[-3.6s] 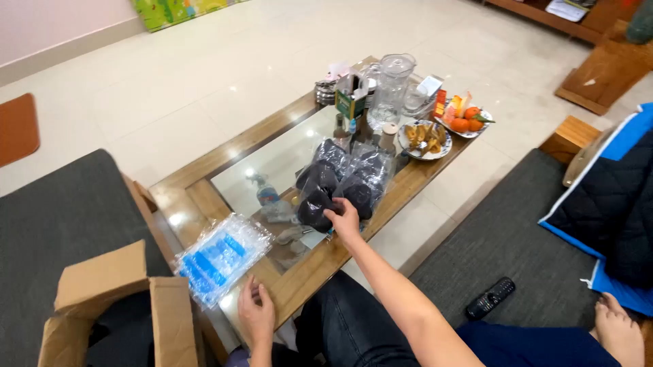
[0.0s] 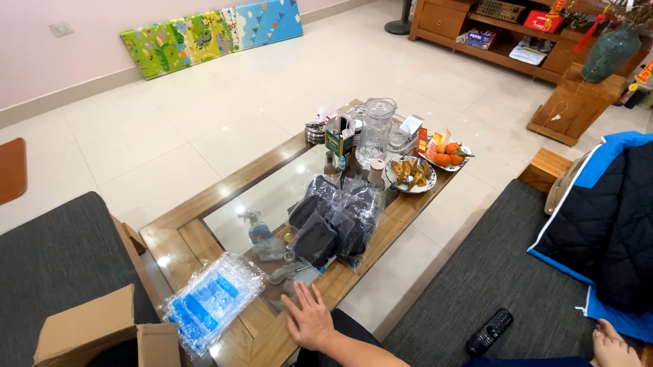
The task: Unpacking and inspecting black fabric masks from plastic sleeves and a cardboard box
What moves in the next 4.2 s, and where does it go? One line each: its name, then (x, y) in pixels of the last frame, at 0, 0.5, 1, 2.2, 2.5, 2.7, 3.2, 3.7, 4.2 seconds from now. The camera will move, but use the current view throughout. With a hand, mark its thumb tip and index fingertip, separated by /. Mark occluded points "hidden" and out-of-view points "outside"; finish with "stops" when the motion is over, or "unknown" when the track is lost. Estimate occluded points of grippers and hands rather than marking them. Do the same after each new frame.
stack of black fabric masks: hidden hidden (246, 322) (265, 308) (262, 319) (261, 323) (256, 325) stops
right hand: (287, 317)/(280, 295) (286, 311)/(280, 290) (280, 331)/(263, 284) (282, 312)/(282, 295) (280, 318)/(277, 300) (279, 324)/(280, 299) (277, 323)/(279, 299) (279, 314)/(278, 305) (276, 316)/(276, 307)

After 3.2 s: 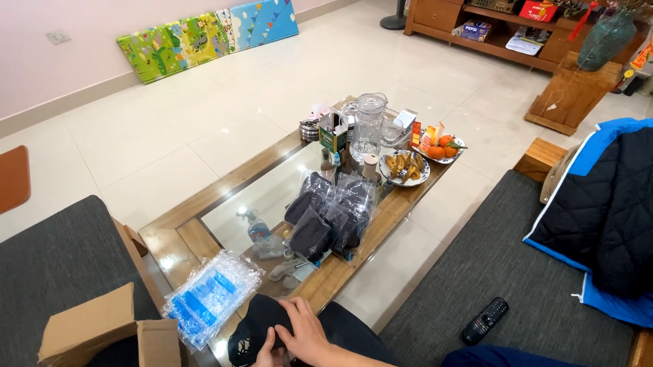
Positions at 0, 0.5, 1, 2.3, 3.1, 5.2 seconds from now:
plastic sleeve of black masks: (311, 234) (311, 234) (311, 234) (311, 234) (313, 228) (325, 218)
stack of black fabric masks: (257, 328) (257, 329) (256, 328) (248, 346) (248, 349) (254, 344)
black fabric mask: hidden hidden hidden (283, 290) (299, 287) (299, 287)
left hand: (271, 326)/(273, 323) (272, 326)/(270, 324) (270, 326)/(272, 320) (258, 345)/(246, 340) (255, 347)/(236, 353) unknown
right hand: (277, 326)/(279, 301) (279, 317)/(278, 307) (276, 319)/(276, 310) (301, 295)/(302, 274) (301, 256)/(291, 238) (278, 345)/(279, 337)

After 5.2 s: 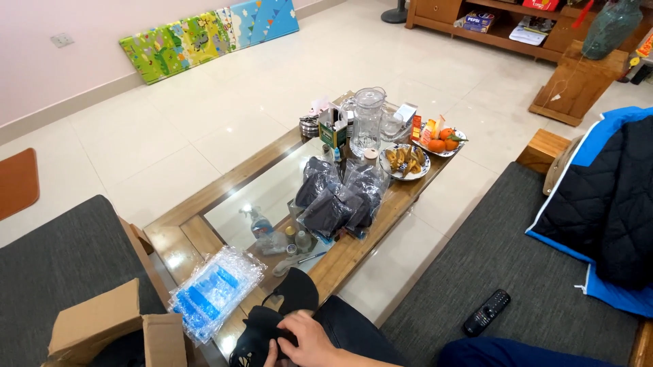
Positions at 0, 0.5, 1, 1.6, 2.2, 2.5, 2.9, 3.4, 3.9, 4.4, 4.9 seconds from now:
stack of black fabric masks: (256, 337) (252, 343) (249, 347) (247, 353) (261, 346) (268, 338) (270, 340) (269, 345) (259, 344) (248, 350) (250, 350)
black fabric mask: (265, 319) (281, 294) (286, 292) (293, 286) (294, 282) (293, 276) (293, 276) (293, 276) (293, 276) (293, 276) hidden
black fabric mask: hidden hidden hidden hidden hidden hidden hidden hidden (269, 318) (287, 289) (286, 286)
right hand: (280, 337)/(280, 330) (296, 295)/(300, 295) (303, 290)/(305, 288) (310, 289)/(315, 287) (307, 286)/(314, 271) (283, 305)/(281, 291) (274, 316)/(268, 303) (276, 318)/(267, 310) (281, 326)/(281, 321) (303, 287)/(305, 286) (301, 284)/(304, 286)

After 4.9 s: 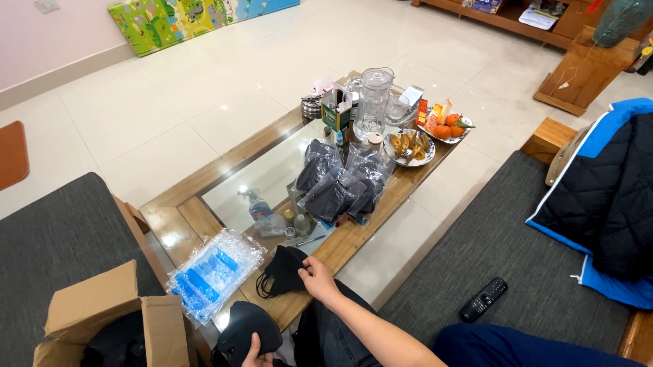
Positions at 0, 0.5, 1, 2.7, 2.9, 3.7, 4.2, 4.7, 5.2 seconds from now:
black fabric mask: hidden hidden hidden (267, 302) (264, 307) (260, 277) (285, 267) stops
right hand: (300, 269)/(303, 270) (298, 266)/(302, 268) (307, 268)/(311, 266) (275, 311)/(273, 304) (276, 320)/(274, 314) (285, 279)/(287, 276) (304, 271)/(305, 263) (306, 273)/(304, 258) (305, 271)/(302, 257)

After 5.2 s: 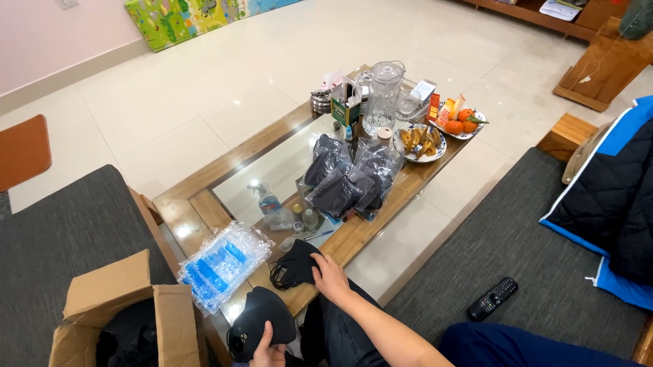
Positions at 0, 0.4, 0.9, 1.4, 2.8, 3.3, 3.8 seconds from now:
stack of black fabric masks: (261, 321) (263, 318) (272, 316) (272, 318) (252, 328) (261, 325) (281, 315)
left hand: (265, 321)/(259, 321) (263, 317)/(256, 320) (281, 316)/(269, 314) (286, 316)/(277, 319) (261, 331)/(247, 327) (274, 327)/(265, 320) (288, 317)/(281, 311)
right hand: (313, 267)/(311, 253) (301, 267)/(300, 259) (281, 303)/(274, 278) (281, 296)/(272, 284) (311, 266)/(313, 263) (311, 274)/(310, 259) (356, 298)/(351, 282)

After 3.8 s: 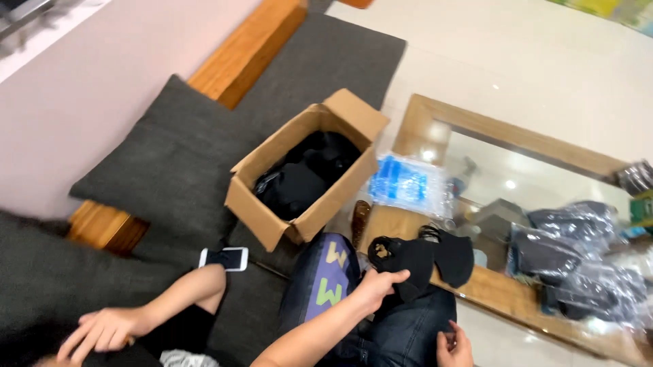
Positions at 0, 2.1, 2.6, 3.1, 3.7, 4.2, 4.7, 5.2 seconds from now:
stack of black fabric masks: (402, 263) (386, 241) (386, 238) (385, 239) (386, 262) (388, 264) (377, 259) (380, 258)
black fabric mask: hidden hidden hidden hidden hidden (408, 262) (425, 253) (444, 250)
left hand: (407, 272)/(402, 261) (390, 247)/(385, 240) (390, 242)/(384, 236) (389, 242)/(385, 235) (390, 275)/(388, 263) (393, 275)/(389, 265) (386, 269)/(382, 257) (386, 271)/(380, 256)

